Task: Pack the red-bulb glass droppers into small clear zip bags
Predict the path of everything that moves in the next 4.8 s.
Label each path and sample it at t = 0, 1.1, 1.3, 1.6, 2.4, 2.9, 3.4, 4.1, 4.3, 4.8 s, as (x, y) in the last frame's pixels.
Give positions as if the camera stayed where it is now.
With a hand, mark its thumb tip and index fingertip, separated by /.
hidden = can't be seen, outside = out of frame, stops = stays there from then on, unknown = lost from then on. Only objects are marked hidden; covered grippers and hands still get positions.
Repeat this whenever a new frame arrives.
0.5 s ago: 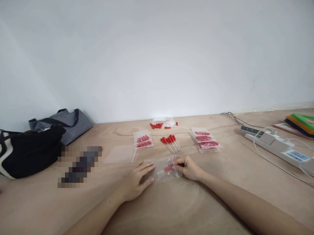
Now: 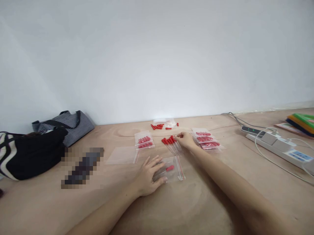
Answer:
red-bulb glass dropper: (178, 144) (188, 156) (179, 163) (172, 170) (166, 174) (166, 174) (166, 174) hidden hidden hidden
red-bulb glass dropper: hidden (178, 146) (178, 146) (178, 146) (179, 144) (189, 150) (178, 167) (167, 173) hidden hidden
red-bulb glass dropper: hidden hidden hidden hidden hidden (178, 146) (178, 146) (178, 146) (178, 146) (186, 146)
right hand: (175, 137)/(177, 139) (195, 144)/(196, 145) (186, 154)/(186, 154) (179, 168)/(178, 167) (175, 137)/(175, 137) (191, 134)/(191, 137) (187, 159)/(188, 161) (180, 175)/(180, 177) (182, 151)/(178, 151) (180, 137)/(181, 138)

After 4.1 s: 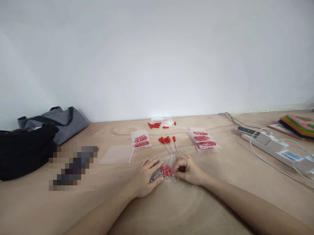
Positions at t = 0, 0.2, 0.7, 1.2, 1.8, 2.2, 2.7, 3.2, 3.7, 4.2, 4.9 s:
red-bulb glass dropper: (176, 146) (176, 146) (183, 145) (178, 156) (168, 165) (161, 166) (160, 165) hidden hidden hidden hidden
red-bulb glass dropper: hidden hidden (172, 145) (172, 145) (172, 145) (172, 145) (172, 145) (172, 145) (173, 144) (178, 144) (184, 152)
right hand: (177, 174)/(176, 177) (179, 150)/(175, 150) (178, 136)/(179, 137) (185, 147)/(187, 149) (174, 165)/(171, 162) (173, 162)/(169, 161) (166, 163)/(164, 160) (169, 161)/(166, 162) (167, 138)/(170, 140) (177, 133)/(177, 138) (193, 141)/(193, 143)

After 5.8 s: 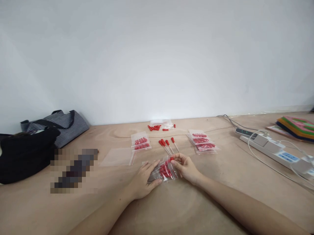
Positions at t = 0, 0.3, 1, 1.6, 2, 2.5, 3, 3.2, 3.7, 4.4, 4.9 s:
small clear zip bag: (162, 170) (161, 170) (162, 171) (159, 161) (157, 161) (156, 159) stops
left hand: (159, 180)/(161, 162) (159, 180)/(161, 162) (160, 179)/(163, 164) (148, 164)/(155, 162) (155, 174)/(156, 170) (154, 169)/(153, 173) (149, 174)/(151, 174) (148, 173)/(151, 175) (147, 170)/(149, 172) (157, 168)/(159, 170) (156, 168)/(159, 170)
right hand: (171, 161)/(172, 160) (167, 162)/(168, 162) (168, 162)/(167, 167) (172, 168)/(170, 169) (166, 171)/(164, 165) (166, 167)/(164, 168) (170, 165)/(166, 165) (167, 164)/(166, 166) (169, 164)/(168, 166) (164, 167)/(164, 169) (163, 166)/(164, 169)

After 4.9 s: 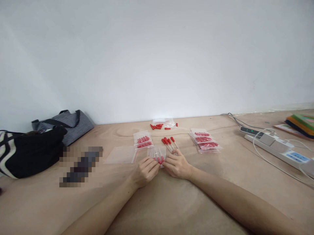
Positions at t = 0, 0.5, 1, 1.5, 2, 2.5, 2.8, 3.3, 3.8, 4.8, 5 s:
small clear zip bag: (156, 156) (157, 156) (156, 156) (157, 156) (155, 158) (154, 161) (154, 167) (143, 146) stops
small clear zip bag: (121, 155) (121, 155) (121, 155) (121, 155) (121, 155) (121, 155) (121, 155) (121, 155) (119, 157) (159, 178) (158, 174)
red-bulb glass dropper: (175, 144) (175, 144) (175, 144) (175, 144) (175, 144) (175, 144) (175, 144) (175, 144) (175, 144) (179, 138) (182, 151)
left hand: (158, 166)/(160, 168) (156, 165)/(157, 167) (151, 165)/(154, 166) (149, 165)/(153, 165) (155, 165)/(158, 168) (147, 159)/(145, 152) (156, 173)/(156, 167) (144, 149)/(142, 145) (124, 160)/(122, 153) (174, 195)/(172, 165) (172, 189)/(168, 163)
right hand: (165, 164)/(165, 167) (165, 164)/(163, 166) (166, 163)/(164, 165) (165, 162)/(164, 165) (162, 165)/(162, 167) (164, 168)/(164, 171) (165, 179)/(164, 180) (169, 177)/(168, 176) (176, 155)/(174, 157) (179, 139)/(177, 142) (181, 150)/(179, 158)

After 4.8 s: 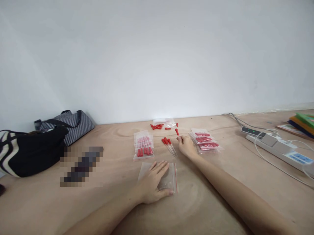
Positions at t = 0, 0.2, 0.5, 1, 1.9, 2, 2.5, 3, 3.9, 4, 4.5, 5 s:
small clear zip bag: (158, 178) (157, 175) (155, 172) (155, 172) (154, 171) (154, 171) (154, 169) (157, 169) (159, 169) (160, 170) (160, 170) (163, 169)
red-bulb glass dropper: (180, 138) (182, 151) (187, 156) (187, 155) (187, 155) (187, 155) (187, 155) (186, 154) (183, 153) (180, 153) (166, 170) (162, 173)
left hand: (174, 195)/(172, 165) (172, 189)/(169, 163) (169, 185)/(166, 163) (170, 186)/(167, 163) (169, 185)/(167, 162) (169, 185)/(166, 161) (164, 179)/(166, 161) stops
right hand: (179, 139)/(177, 142) (181, 150)/(179, 158) (187, 156)/(185, 159) (179, 173)/(172, 171) (175, 183)/(169, 175) (176, 186)/(168, 177) (180, 202)/(163, 174) (181, 152)/(180, 151) (185, 147)/(186, 143) (182, 149)/(183, 147) (171, 169)/(169, 167) (174, 170)/(170, 173)

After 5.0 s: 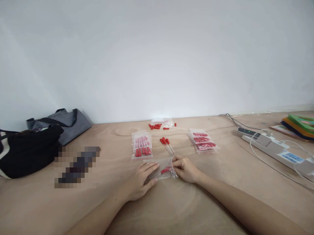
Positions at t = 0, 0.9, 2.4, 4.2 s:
red-bulb glass dropper: (170, 147) (171, 145) (164, 168) (162, 174)
right hand: (172, 170)/(168, 173) (168, 138)/(169, 142) (171, 165)/(172, 164) (172, 140)/(172, 135)

